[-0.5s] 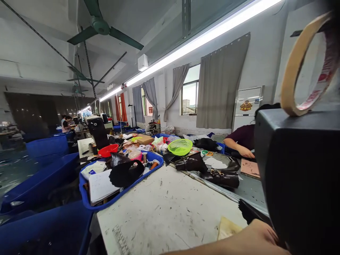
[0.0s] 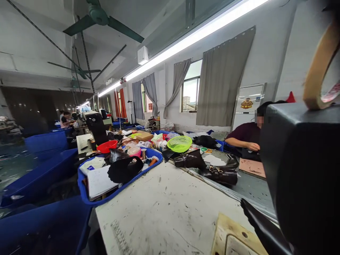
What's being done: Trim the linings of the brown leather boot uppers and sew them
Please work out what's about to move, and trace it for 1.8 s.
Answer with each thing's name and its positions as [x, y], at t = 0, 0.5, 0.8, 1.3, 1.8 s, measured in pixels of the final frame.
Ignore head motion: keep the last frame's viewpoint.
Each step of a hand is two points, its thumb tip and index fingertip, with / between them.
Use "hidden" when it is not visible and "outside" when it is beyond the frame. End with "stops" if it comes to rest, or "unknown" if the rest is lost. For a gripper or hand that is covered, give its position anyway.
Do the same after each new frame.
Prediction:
dark brown leather boot upper: [263, 228] outside outside outside outside

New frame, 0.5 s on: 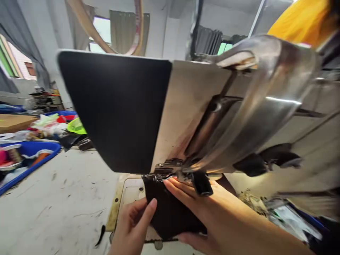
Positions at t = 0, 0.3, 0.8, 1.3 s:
dark brown leather boot upper: [171, 211] [162, 216] [162, 218] [160, 219]
left hand: [156, 202]/[157, 207] [151, 184]/[148, 198] [157, 179]/[153, 201] [158, 180]/[151, 198]
right hand: [183, 239]/[168, 188] [179, 247]/[163, 190] [185, 224]/[168, 185] [187, 198]/[169, 187]

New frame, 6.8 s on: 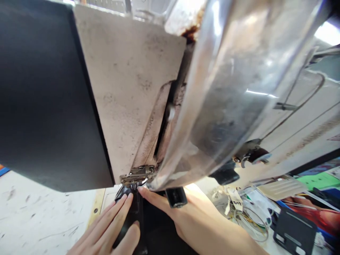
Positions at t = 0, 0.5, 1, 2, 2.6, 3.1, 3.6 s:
dark brown leather boot upper: [151, 227] [151, 229] [152, 227] [141, 231] [138, 232] [134, 228] [135, 227]
right hand: [166, 198]/[140, 192] [183, 208]/[141, 190] [181, 209]/[144, 192] [170, 217]/[140, 199] [143, 210]/[141, 211] [148, 210]/[141, 207] [148, 200]/[140, 196]

